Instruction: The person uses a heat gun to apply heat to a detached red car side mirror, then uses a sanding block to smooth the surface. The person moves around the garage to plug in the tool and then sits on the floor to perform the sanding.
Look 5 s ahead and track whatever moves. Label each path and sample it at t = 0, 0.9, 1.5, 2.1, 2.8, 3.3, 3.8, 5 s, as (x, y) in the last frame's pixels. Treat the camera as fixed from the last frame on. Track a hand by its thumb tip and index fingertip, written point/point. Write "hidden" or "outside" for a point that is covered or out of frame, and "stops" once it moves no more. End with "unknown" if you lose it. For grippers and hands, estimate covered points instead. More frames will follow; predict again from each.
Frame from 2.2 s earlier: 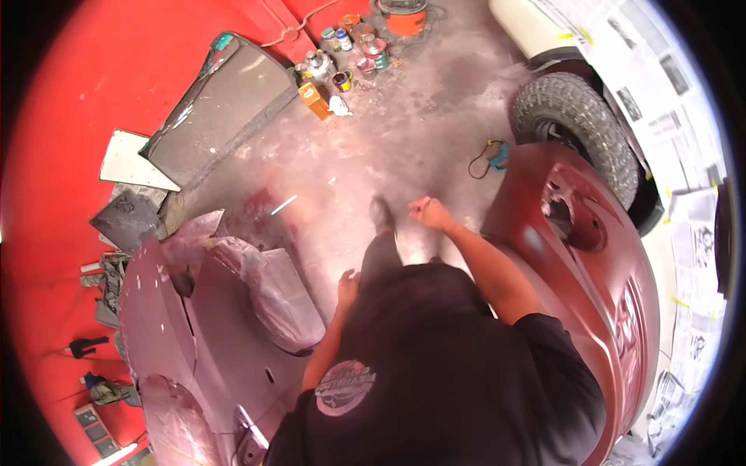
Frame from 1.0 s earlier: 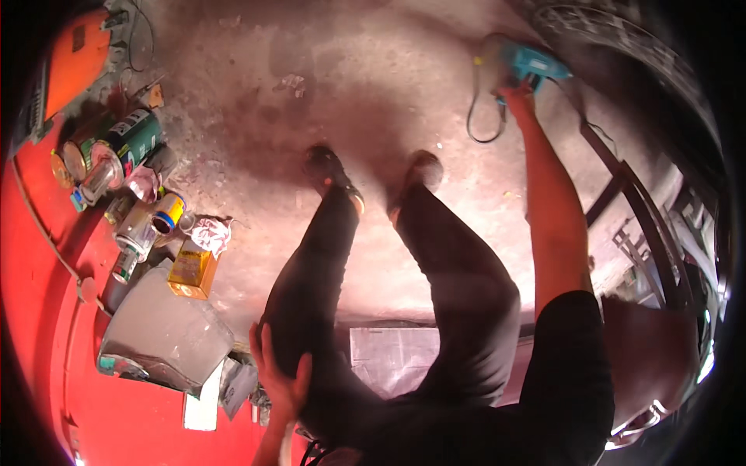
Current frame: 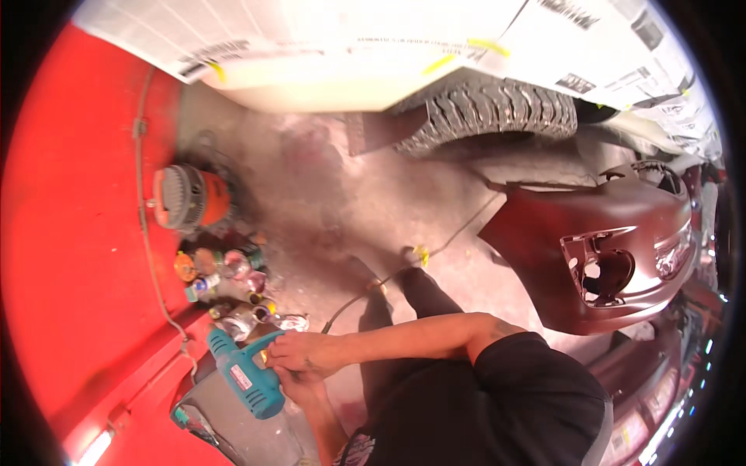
teal heat gun with black cord: (248, 375) (115, 326) (278, 255) (575, 350) (479, 439) outside (654, 409) (667, 311)
left hand: (268, 371)/(273, 348) (129, 317)/(134, 321) (284, 274)/(290, 280) (518, 444)/(526, 422) (455, 453)/(455, 440) outside (643, 416)/(640, 415) (664, 321)/(660, 321)
right hand: (296, 379)/(271, 367) (414, 279)/(421, 275) (307, 332)/(313, 323) (362, 382)/(366, 380) outside (398, 427)/(394, 426) (395, 408)/(393, 409) (653, 343)/(651, 339)

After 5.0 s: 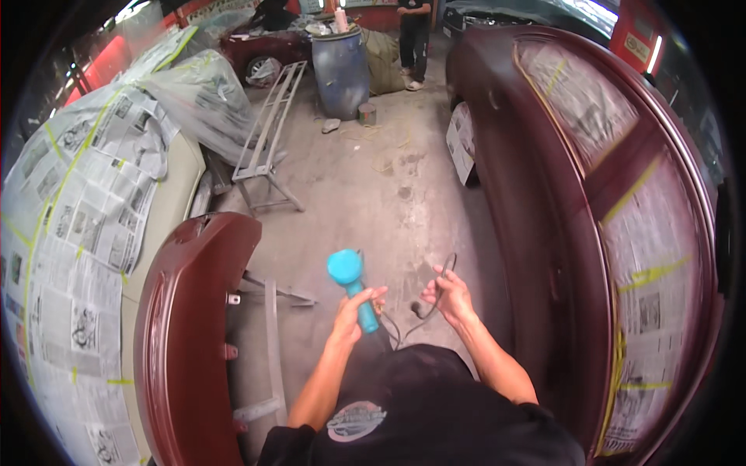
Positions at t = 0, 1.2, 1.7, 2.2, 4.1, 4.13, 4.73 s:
teal heat gun with black cord: (350, 275) (284, 123) (331, 118) (359, 90) (398, 53) stops
left hand: (370, 290)/(374, 290) (295, 126)/(295, 129) (335, 122)/(333, 124) (367, 92)/(364, 95) (402, 54)/(401, 55) stops
right hand: (438, 276)/(435, 264) (386, 131)/(384, 133) (427, 131)/(428, 135) (453, 107)/(450, 108) (439, 61)/(438, 62) (438, 62)/(437, 64) (450, 56)/(450, 58)

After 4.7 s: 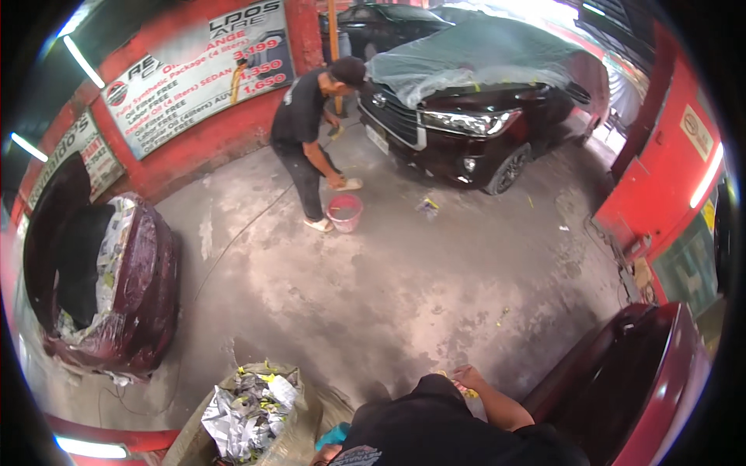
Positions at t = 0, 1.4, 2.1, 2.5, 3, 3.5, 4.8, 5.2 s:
teal heat gun with black cord: (332, 437) (385, 420) (376, 440) (363, 438) (368, 412) (369, 398) (422, 397) (412, 424)
left hand: (344, 438)/(344, 440) (404, 418)/(407, 423) (390, 435)/(391, 437) (378, 432)/(382, 437) (382, 403)/(380, 409) (382, 386)/(376, 396) (421, 384)/(425, 388) (407, 410)/(409, 414)
right hand: (454, 377)/(452, 374) (445, 314)/(439, 312) (405, 332)/(399, 332) (390, 330)/(386, 330) (376, 296)/(374, 299) (358, 291)/(357, 295) (325, 306)/(322, 310) (342, 327)/(339, 328)

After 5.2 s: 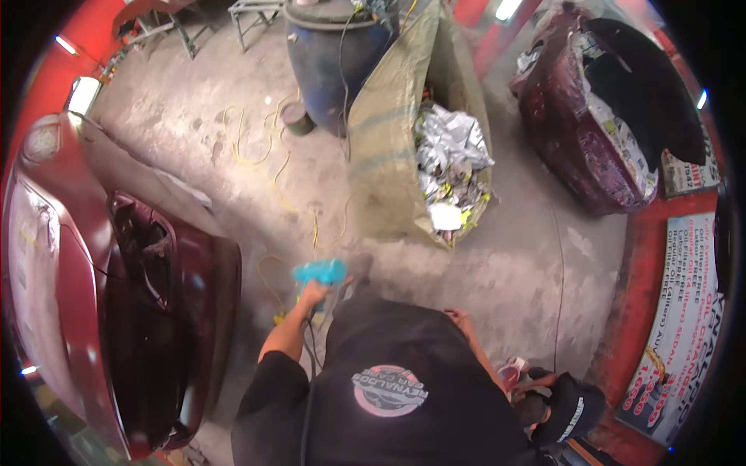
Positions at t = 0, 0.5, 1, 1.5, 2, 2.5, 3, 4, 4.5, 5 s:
teal heat gun with black cord: (319, 274) (400, 255) (475, 306) (477, 355) (473, 378) (438, 396) (390, 373) (367, 373) (363, 366) (358, 371)
left hand: (334, 284)/(329, 279) (392, 276)/(390, 267) (457, 320)/(458, 315) (449, 367)/(462, 352) (436, 388)/(455, 379) (396, 315)/(401, 307) (389, 266)/(393, 257) (427, 302)/(431, 298) (415, 311)/(418, 308) (411, 290)/(414, 289)
right hand: (448, 315)/(448, 309) (411, 298)/(407, 308) (464, 319)/(447, 310) (467, 354)/(469, 343) (468, 370)/(466, 362) (433, 391)/(427, 389) (375, 375)/(377, 379) (352, 371)/(351, 374) (347, 364)/(344, 366) (346, 370)/(342, 374)

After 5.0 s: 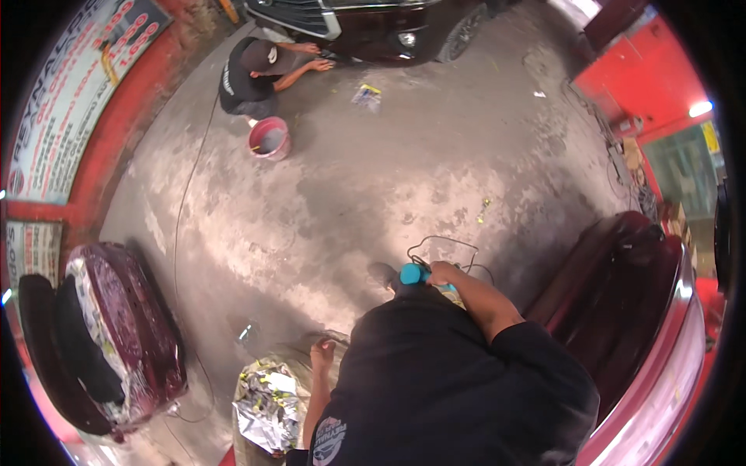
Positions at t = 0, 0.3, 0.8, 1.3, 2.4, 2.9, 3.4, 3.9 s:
teal heat gun with black cord: (414, 275) (404, 276) (402, 269) (400, 269) (379, 254) (312, 252) (319, 271) (326, 265)
left hand: (333, 344)/(330, 339) (337, 356)/(339, 353) (347, 363)/(348, 358) (349, 362)/(348, 357) (346, 366)/(347, 365) (291, 359)/(295, 358) (302, 325)/(294, 324) (310, 321)/(303, 316)
right hand: (424, 287)/(431, 273) (419, 286)/(424, 270) (416, 279)/(420, 262) (414, 279)/(418, 261) (393, 262)/(396, 253) (322, 262)/(329, 244) (328, 279)/(331, 265) (338, 277)/(333, 264)

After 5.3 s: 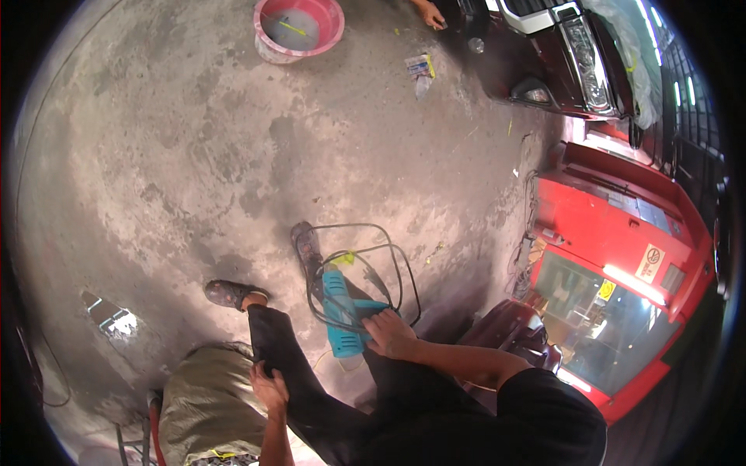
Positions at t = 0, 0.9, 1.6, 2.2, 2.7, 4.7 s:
teal heat gun with black cord: (345, 316) (345, 307) (368, 325) (315, 433) (303, 418) (337, 439)
left hand: (275, 373)/(263, 363) (287, 365)/(267, 360) (378, 388)/(378, 378) (381, 395)/(376, 388) (420, 349)/(416, 342) (371, 376)/(367, 370)
right hand: (370, 345)/(366, 321) (372, 325)/(366, 302) (394, 327)/(386, 311) (339, 437)/(320, 423) (307, 420)/(295, 409) (360, 442)/(341, 436)

